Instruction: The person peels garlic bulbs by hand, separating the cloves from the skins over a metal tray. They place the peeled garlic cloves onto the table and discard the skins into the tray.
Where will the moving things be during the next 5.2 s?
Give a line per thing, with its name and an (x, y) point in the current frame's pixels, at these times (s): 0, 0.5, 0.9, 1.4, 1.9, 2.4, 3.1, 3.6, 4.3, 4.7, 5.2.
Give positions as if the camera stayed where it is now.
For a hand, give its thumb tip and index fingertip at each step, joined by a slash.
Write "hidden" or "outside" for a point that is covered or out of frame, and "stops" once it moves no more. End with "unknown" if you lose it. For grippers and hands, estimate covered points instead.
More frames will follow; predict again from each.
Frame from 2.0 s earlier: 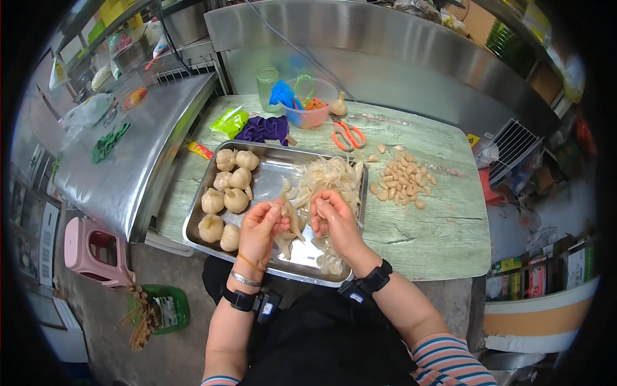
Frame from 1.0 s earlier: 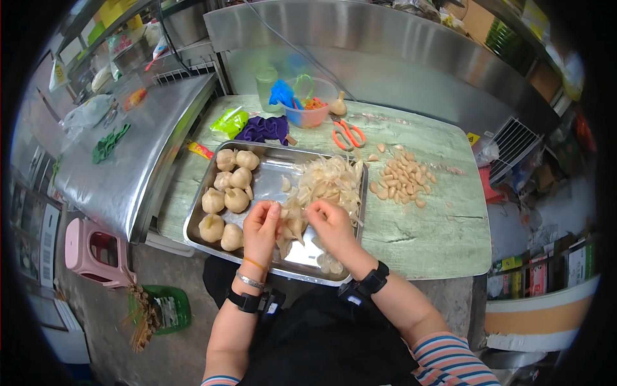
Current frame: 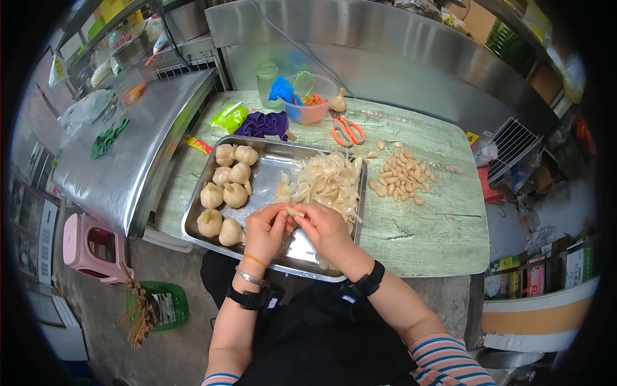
garlic clove: (293, 211) (295, 211) (298, 211) (320, 205) (293, 205) (295, 217) (294, 213) (298, 216) (313, 214) (359, 181) (401, 167)
left hand: (286, 212)/(290, 207) (292, 214)/(295, 214) (281, 210)/(287, 213) (272, 212)/(278, 217) (284, 207)/(288, 202) (293, 216)/(294, 212) (290, 214)/(291, 215) (295, 216)/(295, 215) (299, 219)/(298, 216) (315, 235)/(317, 231) (299, 229)/(298, 228)
right hand: (299, 219)/(298, 207) (299, 209)/(302, 203) (302, 204)/(297, 206) (326, 189)/(320, 190) (303, 206)/(300, 198) (304, 218)/(302, 207) (300, 210)/(291, 209) (299, 213)/(299, 209) (317, 199)/(313, 212) (363, 173)/(356, 181) (404, 160)/(405, 163)

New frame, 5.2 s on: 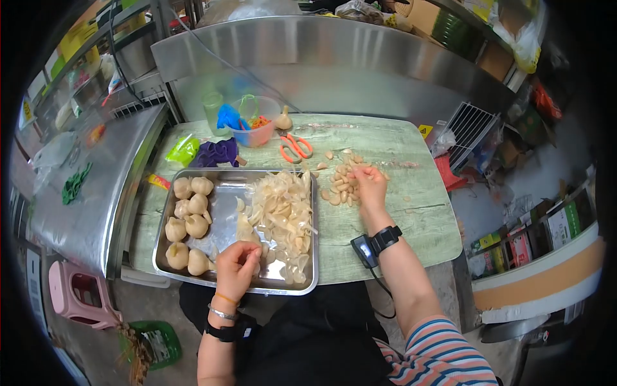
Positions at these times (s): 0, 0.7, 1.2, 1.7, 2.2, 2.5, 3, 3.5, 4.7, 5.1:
garlic clove: hidden hidden hidden (238, 230) (253, 233) (251, 233) (258, 238) (253, 238) (237, 235) (219, 237)
left hand: (257, 250)/(256, 249) (237, 254)/(235, 244) (252, 241)/(248, 240) (230, 224)/(237, 216) (247, 233)/(247, 228) (246, 232)/(245, 229) (258, 238)/(254, 233) (244, 234)/(248, 228) (246, 233)/(246, 227) (223, 232)/(222, 229)
right hand: (355, 166)/(356, 168) (259, 230)/(264, 225) (253, 253)/(254, 221) (252, 249)/(255, 220) (258, 239)/(260, 233) (258, 238)/(256, 228) (264, 239)/(266, 236) (271, 222)/(273, 219) (266, 225)/(266, 225) (264, 230)/(266, 228)

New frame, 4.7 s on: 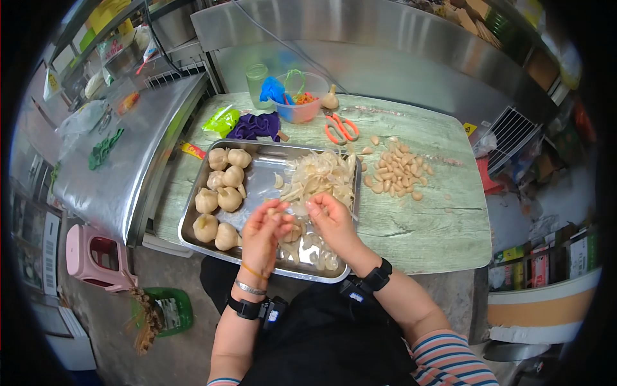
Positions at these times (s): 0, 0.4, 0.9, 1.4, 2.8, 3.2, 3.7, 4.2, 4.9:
garlic clove: (274, 213) (254, 214) (294, 210) (295, 214) (297, 215) (284, 214) (296, 220) (295, 219) (286, 213)
left hand: (284, 212)/(284, 206) (259, 209)/(258, 205) (296, 217)/(291, 207) (290, 220)/(288, 212) (285, 215)/(282, 210) (290, 220)/(283, 208) (293, 224)/(292, 212) (296, 221)/(296, 211) (277, 212)/(282, 204)
right hand: (306, 206)/(305, 206) (303, 211)/(304, 209) (302, 212)/(293, 195) (302, 219)/(302, 205) (299, 222)/(298, 207) (296, 222)/(295, 209) (302, 223)/(302, 221) (301, 224)/(305, 224) (296, 219)/(294, 223)

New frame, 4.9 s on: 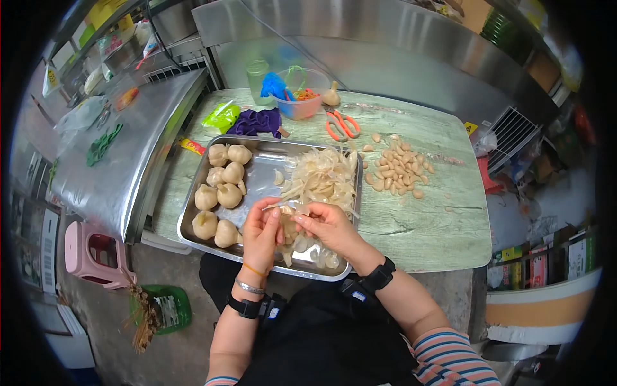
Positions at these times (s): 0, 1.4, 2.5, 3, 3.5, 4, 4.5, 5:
partly separated garlic bulb: (288, 232) (297, 211) (288, 206) stops
garlic clove: hidden hidden (285, 220) (271, 212) (284, 218) (291, 216) (287, 213) (250, 212)
left hand: (278, 209)/(282, 201) (292, 215)/(284, 211) (279, 207)/(283, 207) (262, 204)/(275, 212) (280, 208)/(281, 219) (283, 211)/(287, 208) (280, 208)/(286, 209) (250, 203)/(257, 206)
right hand: (297, 216)/(295, 220) (293, 222)/(295, 196) (292, 224)/(296, 222) (311, 207)/(309, 204) (292, 221)/(296, 216) (298, 213)/(298, 207) (297, 217)/(298, 207) (291, 224)/(282, 209)

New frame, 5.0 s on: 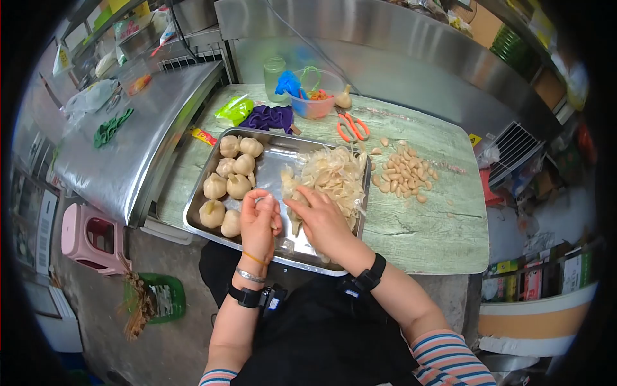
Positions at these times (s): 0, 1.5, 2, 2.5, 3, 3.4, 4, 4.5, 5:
partly separated garlic bulb: (297, 201) (306, 203) (305, 206) (305, 209) stops
garlic clove: hidden (288, 205) (290, 207) (296, 212) (307, 206) (305, 211) (302, 206) stops
left hand: (262, 193)/(269, 197) (278, 195)/(288, 199) (279, 194)/(287, 199) (289, 200)/(293, 206) (288, 201)/(288, 198) (299, 207)/(305, 210) (300, 207)/(305, 210) (301, 210)/(297, 205) (296, 204)/(295, 199)
right hand: (300, 217)/(293, 202) (303, 212)/(312, 196) (301, 212)/(302, 203) (304, 214)/(305, 212) (309, 209)/(313, 208) (309, 211)/(312, 209) (307, 209)/(304, 201) (312, 212)/(310, 206) (309, 211)/(307, 208)

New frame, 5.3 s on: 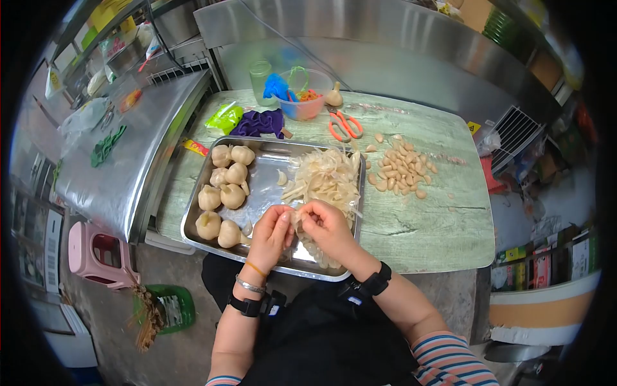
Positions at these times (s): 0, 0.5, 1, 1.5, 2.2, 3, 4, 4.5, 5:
garlic clove: (294, 216) (279, 224) (286, 209) (405, 155) hidden hidden hidden hidden hidden
left hand: (288, 212)/(293, 214) (273, 208)/(278, 201) (260, 187)/(298, 198) (262, 217)/(265, 213) (285, 224)/(278, 213) (281, 216)/(276, 214) (290, 226)/(280, 216) (279, 217)/(278, 210) (283, 214)/(291, 215)
right hand: (302, 217)/(300, 216) (323, 198)/(318, 201) (319, 193)/(297, 188) (407, 140)/(397, 137) (312, 213)/(310, 201) (291, 230)/(297, 198) (299, 230)/(283, 208) (288, 238)/(276, 213) (295, 236)/(290, 214)

